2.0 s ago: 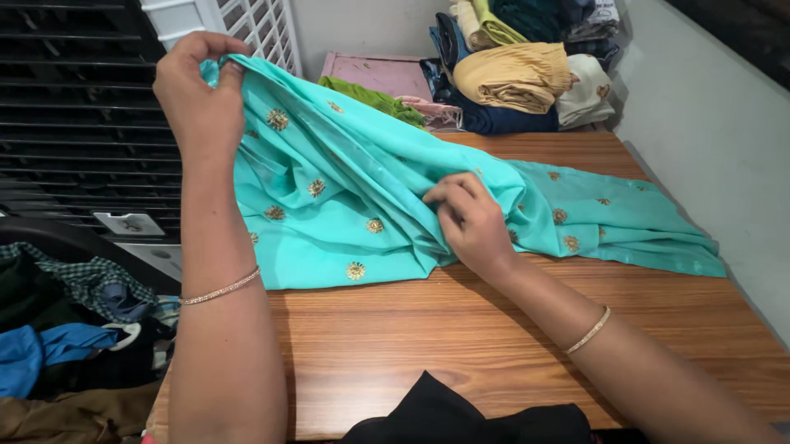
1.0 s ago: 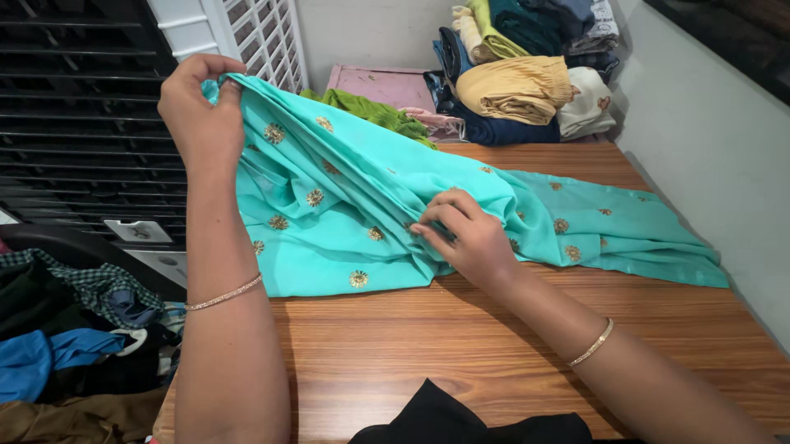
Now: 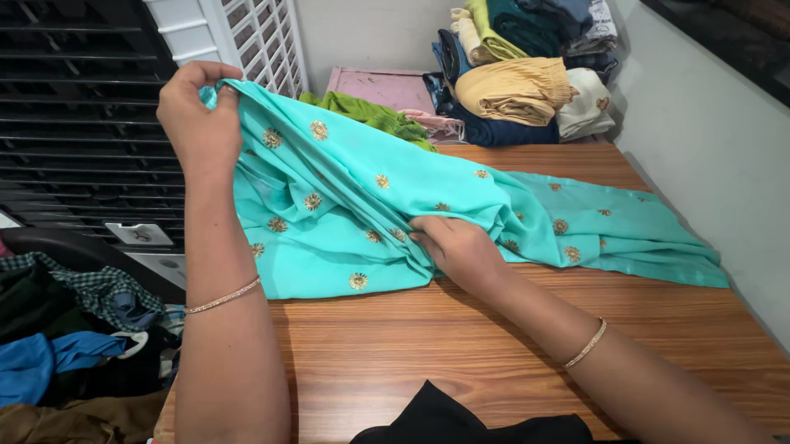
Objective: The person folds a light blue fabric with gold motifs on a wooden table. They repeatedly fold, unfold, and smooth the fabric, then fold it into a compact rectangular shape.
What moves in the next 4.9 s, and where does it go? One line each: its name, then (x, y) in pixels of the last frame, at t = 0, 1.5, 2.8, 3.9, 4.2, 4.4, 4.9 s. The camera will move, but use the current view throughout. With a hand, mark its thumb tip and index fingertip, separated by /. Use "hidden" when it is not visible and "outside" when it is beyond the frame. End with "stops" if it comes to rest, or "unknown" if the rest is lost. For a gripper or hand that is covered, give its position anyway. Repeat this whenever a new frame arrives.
light blue fabric with gold motifs: (389, 205) (394, 204) (404, 215) (384, 202) (385, 214) (386, 210) (391, 198)
left hand: (227, 89)/(234, 77) (233, 99)/(237, 86) (376, 78)/(372, 62) (293, 83)/(304, 80) (307, 128)/(323, 125) (309, 117)/(321, 114) (226, 70)/(236, 66)
right hand: (413, 240)/(415, 227) (481, 162)/(482, 150) (415, 163)/(425, 145) (448, 137)/(441, 90) (413, 206)/(393, 181) (420, 227)/(398, 204) (487, 218)/(510, 223)

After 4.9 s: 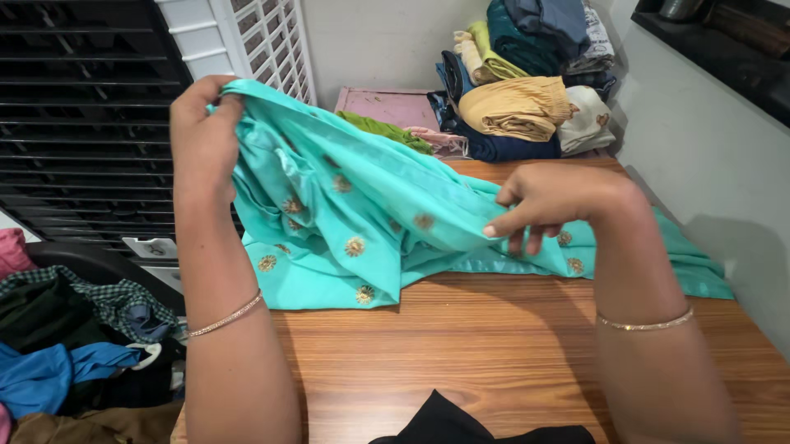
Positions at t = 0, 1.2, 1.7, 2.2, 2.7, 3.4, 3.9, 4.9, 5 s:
light blue fabric with gold motifs: (395, 212) (392, 222) (388, 224) (390, 219) (400, 215) (401, 213) (399, 214) (422, 231) (422, 231)
left hand: (239, 93)/(248, 89) (210, 101)/(218, 102) (211, 107)/(219, 105) (205, 106)/(210, 105) (214, 112)/(217, 115) (202, 116)/(207, 117) (208, 118)/(212, 117) (342, 102)/(341, 102) (354, 96)/(359, 95)
right hand: (489, 231)/(512, 236) (470, 209)/(468, 216) (473, 234)/(474, 217) (502, 173)/(495, 157) (585, 177)/(569, 159) (582, 154)/(567, 152) (587, 163)/(575, 152) (559, 105)/(539, 106) (508, 130)/(488, 127)

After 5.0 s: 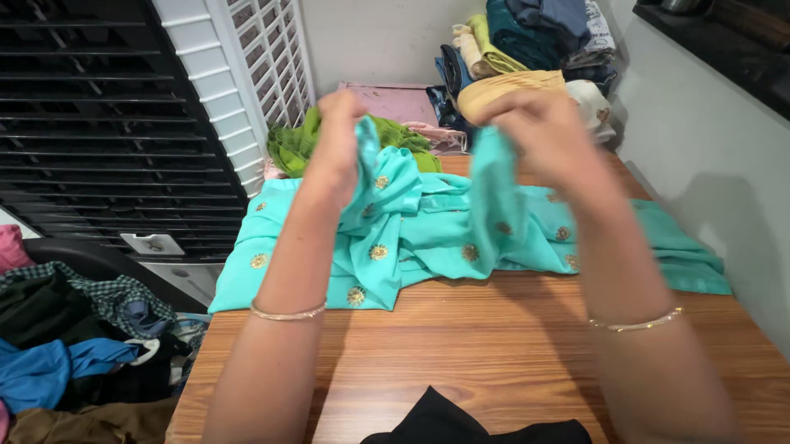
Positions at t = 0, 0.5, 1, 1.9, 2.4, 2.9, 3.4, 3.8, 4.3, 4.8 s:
light blue fabric with gold motifs: (420, 228) (427, 228) (427, 228) (436, 226) (414, 211) (414, 225) (292, 72) (370, 156) (400, 229) (403, 202)
left hand: (351, 91)/(356, 91) (450, 142)/(442, 124) (394, 138)/(396, 126) (383, 201)/(381, 185) (372, 158)/(367, 120) (386, 203)/(419, 171) (360, 20)/outside (252, 205)/(268, 200) (350, 367)/(355, 361) (474, 240)/(463, 224)
right hand: (506, 125)/(486, 123) (435, 157)/(434, 142) (448, 150)/(448, 142) (621, 101)/(602, 101) (465, 229)/(473, 209) (457, 178)/(430, 169) (569, 2)/outside (630, 145)/(632, 142) (635, 181)/(649, 181) (607, 188)/(617, 180)

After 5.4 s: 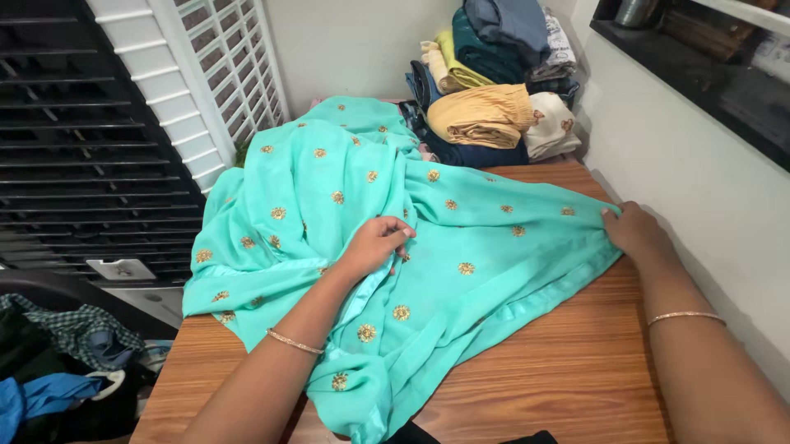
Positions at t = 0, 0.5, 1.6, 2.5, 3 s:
light blue fabric with gold motifs: (389, 247) (393, 256) (365, 240) (362, 240) (381, 259)
left hand: (409, 233)/(413, 238) (397, 219)/(408, 233) (430, 253)/(433, 237) (421, 251)/(424, 248) (408, 220)/(410, 209)
right hand: (606, 211)/(622, 211) (633, 210)/(649, 219) (463, 238)/(462, 233) (460, 249)/(439, 238) (534, 232)/(564, 196)

